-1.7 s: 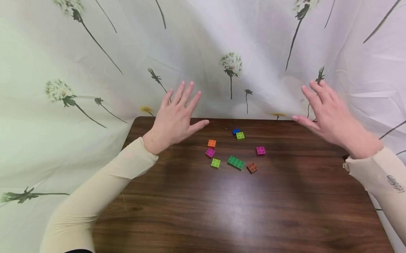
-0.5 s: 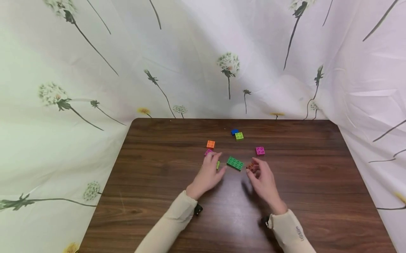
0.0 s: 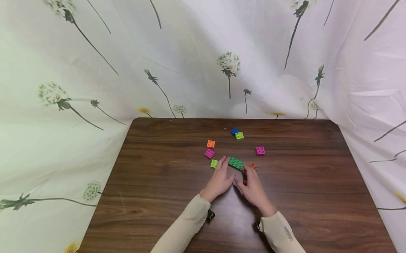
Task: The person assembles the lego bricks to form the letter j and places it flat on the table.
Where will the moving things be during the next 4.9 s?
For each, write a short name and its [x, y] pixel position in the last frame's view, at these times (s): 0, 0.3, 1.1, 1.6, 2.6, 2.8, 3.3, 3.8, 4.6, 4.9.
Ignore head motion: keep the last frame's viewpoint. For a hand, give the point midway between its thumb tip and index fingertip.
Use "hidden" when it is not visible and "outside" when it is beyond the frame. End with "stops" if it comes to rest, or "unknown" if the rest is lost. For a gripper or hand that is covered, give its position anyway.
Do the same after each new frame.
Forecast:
long dark green brick: [236, 164] [236, 163] [238, 164] [238, 169] stops
lime green square brick: [214, 164] [214, 164] [214, 164] [214, 164] [216, 164] [217, 165] [217, 170] [217, 171] [224, 169] [226, 170]
left hand: [223, 165] [224, 165] [225, 168] [225, 169] [208, 164] [208, 166] [211, 170] [212, 170] [219, 169] [222, 170]

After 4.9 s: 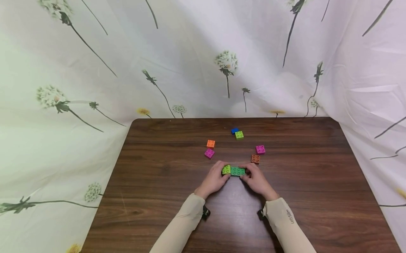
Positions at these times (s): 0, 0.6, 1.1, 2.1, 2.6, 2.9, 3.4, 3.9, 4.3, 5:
right hand: [232, 172] [232, 172] [232, 172] [231, 172] [232, 172] [231, 172] [232, 172] [231, 172] [231, 172] [243, 164]

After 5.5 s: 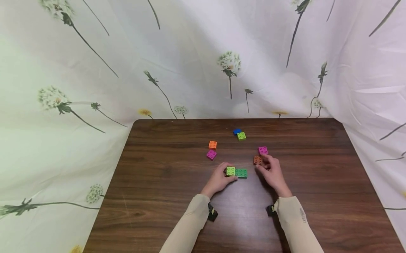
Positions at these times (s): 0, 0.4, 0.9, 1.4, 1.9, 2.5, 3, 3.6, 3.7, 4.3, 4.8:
brown square brick: [258, 160] [258, 161] [258, 165] [259, 166] [260, 166] [258, 167] [249, 171] stops
right hand: [251, 160] [248, 161] [249, 165] [249, 166] [250, 165] [246, 167] [238, 171] [235, 172] stops

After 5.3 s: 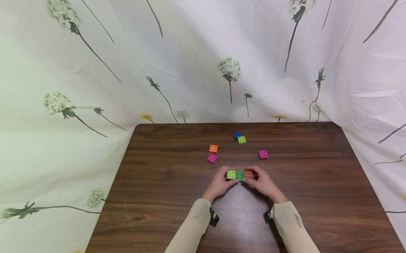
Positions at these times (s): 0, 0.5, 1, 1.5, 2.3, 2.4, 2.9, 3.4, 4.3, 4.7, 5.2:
magenta square brick: [263, 154] [263, 154] [263, 155] [264, 156] [266, 159] [266, 159] [266, 161] [260, 162] [251, 171] stops
right hand: [236, 173] [248, 163] [254, 154] [255, 157] [255, 159] [256, 159] [256, 160] [249, 161] [240, 171] stops

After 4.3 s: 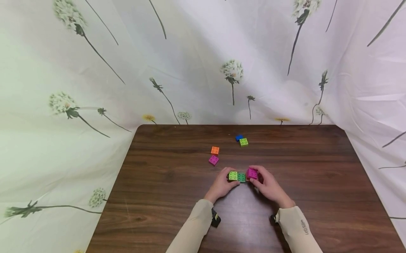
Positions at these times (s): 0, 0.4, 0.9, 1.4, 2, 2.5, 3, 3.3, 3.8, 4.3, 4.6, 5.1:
left hand: [230, 176] [230, 176] [229, 177] [230, 177] [230, 177] [230, 177] [230, 176] [230, 177] [230, 177] [230, 176] [227, 176] [204, 163]

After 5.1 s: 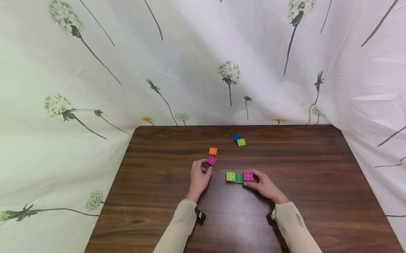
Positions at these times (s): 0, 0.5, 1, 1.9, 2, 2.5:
magenta square brick: [211, 161] [212, 161] [213, 164] [233, 165] [237, 166] [247, 174]
left hand: [202, 164] [206, 161] [206, 163] [227, 165] [231, 166] [240, 175]

